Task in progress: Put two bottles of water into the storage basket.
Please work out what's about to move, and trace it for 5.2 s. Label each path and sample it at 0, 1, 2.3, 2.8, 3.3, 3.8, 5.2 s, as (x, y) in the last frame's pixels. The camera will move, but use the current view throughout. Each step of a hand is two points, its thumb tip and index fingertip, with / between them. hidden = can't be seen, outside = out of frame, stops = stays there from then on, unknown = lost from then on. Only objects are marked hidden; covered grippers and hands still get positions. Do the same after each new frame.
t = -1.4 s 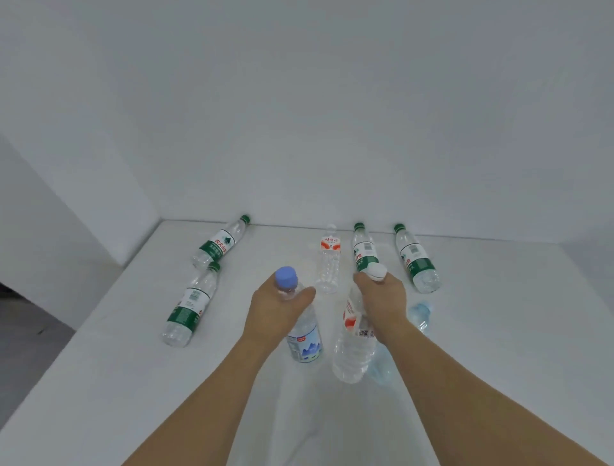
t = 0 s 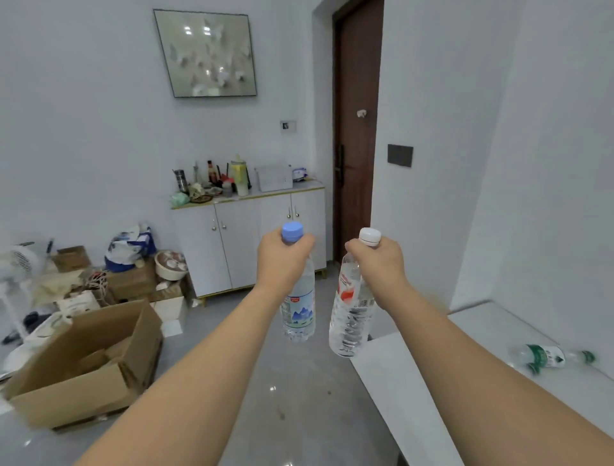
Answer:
blue-capped bottle with mountain label: (298, 293) (232, 224) (236, 158) (253, 146) (253, 140) (259, 134) (276, 154)
white-capped bottle with red label: (353, 300) (284, 238) (261, 172) (273, 159) (272, 152) (275, 144) (283, 165)
left hand: (308, 242)/(302, 250) (244, 196)/(243, 203) (246, 152)/(244, 157) (258, 140)/(257, 145) (258, 137)/(258, 141) (262, 131)/(261, 135) (276, 161)/(274, 161)
right hand: (351, 246)/(356, 252) (280, 204)/(284, 207) (262, 157)/(263, 157) (272, 145)/(274, 149) (273, 142)/(274, 142) (276, 134)/(277, 134) (280, 160)/(282, 161)

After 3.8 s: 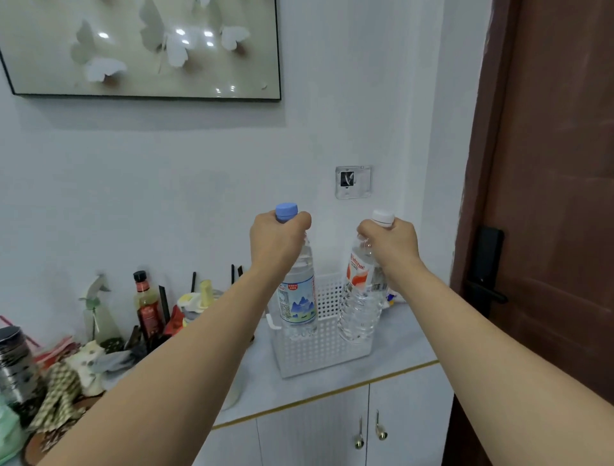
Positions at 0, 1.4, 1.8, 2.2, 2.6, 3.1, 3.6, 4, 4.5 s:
blue-capped bottle with mountain label: (296, 283) (336, 266) (332, 269) (332, 270) (330, 271) (337, 261) (337, 261) (337, 261) hidden
white-capped bottle with red label: (365, 283) (343, 285) (344, 285) (343, 285) (343, 286) (343, 285) (343, 285) (343, 285) hidden
left hand: (304, 222)/(298, 234) (322, 272)/(315, 271) (338, 294)/(319, 290) (331, 303)/(328, 295) (332, 303)/(325, 298) (327, 264)/(314, 256) (380, 244)/(374, 236) (477, 261)/(476, 245) outside
right hand: (361, 230)/(363, 231) (333, 270)/(336, 268) (337, 269)/(341, 265) (340, 269)/(340, 263) (338, 268)/(339, 262) (364, 259)/(369, 252) (426, 257)/(439, 245) (540, 288)/(567, 276) outside

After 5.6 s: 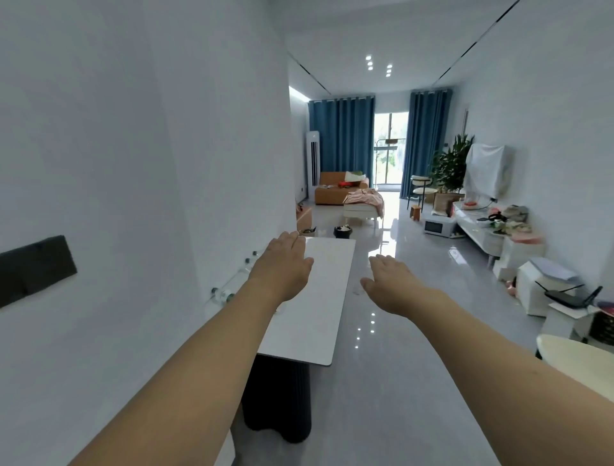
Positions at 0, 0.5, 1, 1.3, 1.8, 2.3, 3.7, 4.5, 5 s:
left hand: (308, 255)/(301, 232) (331, 234)/(323, 219) (351, 209)/(346, 199) (369, 204)/(364, 196) (388, 188)/(383, 183) (381, 181)/(378, 175) (328, 181)/(320, 178) (298, 206)/(287, 204) (272, 243)/(269, 248)
right hand: (365, 276)/(372, 260) (373, 249)/(379, 235) (382, 218)/(388, 209) (400, 212)/(405, 206) (412, 195)/(415, 190) (401, 184)/(404, 181) (339, 181)/(336, 181) (307, 205)/(300, 204) (292, 239)/(291, 242)

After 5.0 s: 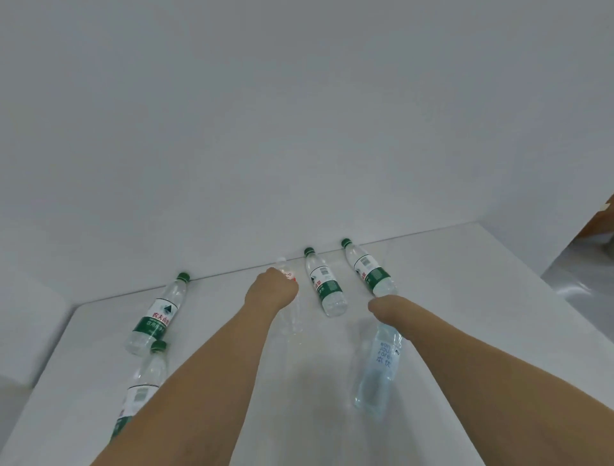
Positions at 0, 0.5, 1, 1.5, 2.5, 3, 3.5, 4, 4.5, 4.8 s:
white-capped bottle with red label: (291, 303) (289, 286) (288, 284) (278, 308) (164, 444) outside hidden hidden hidden hidden
pale blue water bottle: (381, 363) (371, 365) (367, 359) (368, 352) hidden hidden hidden hidden hidden hidden
left hand: (290, 283)/(282, 286) (305, 295)/(278, 291) (304, 288)/(277, 286) (295, 308)/(269, 295) (168, 227)/(75, 178) (21, 243)/(29, 250) unknown
right hand: (372, 308)/(382, 304) (357, 321)/(371, 321) (355, 315)/(369, 315) (354, 311)/(365, 304) (415, 57)/(423, 109) (421, 174)/(405, 205) unknown

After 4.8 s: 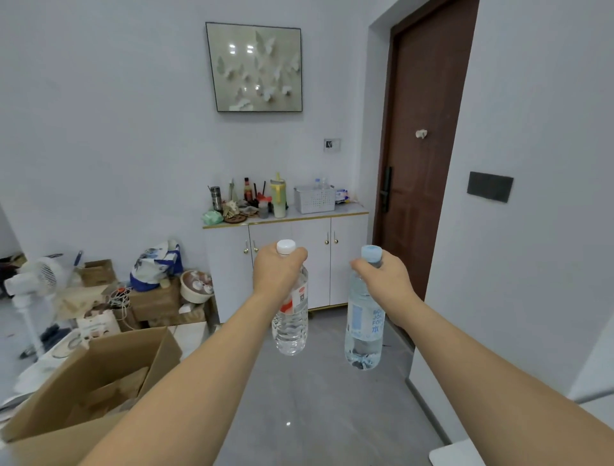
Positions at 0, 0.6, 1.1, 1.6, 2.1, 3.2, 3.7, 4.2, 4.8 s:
white-capped bottle with red label: (291, 305) (279, 266) (312, 223) (305, 205) (297, 183) (305, 159) (306, 154) (306, 163) (303, 175)
pale blue water bottle: (366, 311) (343, 277) (354, 237) (338, 218) (325, 195) (323, 167) (317, 162) (313, 173) (310, 184)
left hand: (302, 254)/(292, 261) (291, 232)/(281, 237) (310, 205)/(305, 206) (305, 195)/(300, 196) (300, 178)/(297, 178) (304, 156)/(303, 156) (303, 151)/(300, 151) (302, 162)/(301, 163) (303, 177)/(301, 178)
right hand: (353, 261)/(360, 269) (334, 236)/(339, 243) (345, 209)/(350, 215) (333, 198)/(336, 202) (324, 180)/(325, 180) (323, 154)/(326, 154) (315, 151)/(318, 152) (308, 167)/(310, 166) (307, 182)/(307, 180)

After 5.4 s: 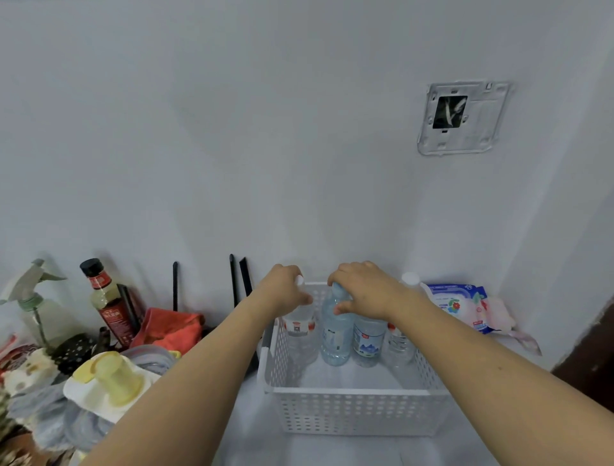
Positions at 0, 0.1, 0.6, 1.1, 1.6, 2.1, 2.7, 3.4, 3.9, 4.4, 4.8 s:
white-capped bottle with red label: (301, 324) (301, 324) (300, 344) (300, 344) (300, 344) hidden hidden hidden hidden hidden hidden
left hand: (313, 296)/(300, 279) (311, 294)/(297, 277) (312, 282)/(295, 261) (369, 241)/(355, 225) outside unknown
right hand: (330, 306)/(328, 280) (329, 304)/(326, 275) (340, 294)/(344, 259) (441, 276)/(461, 242) outside unknown

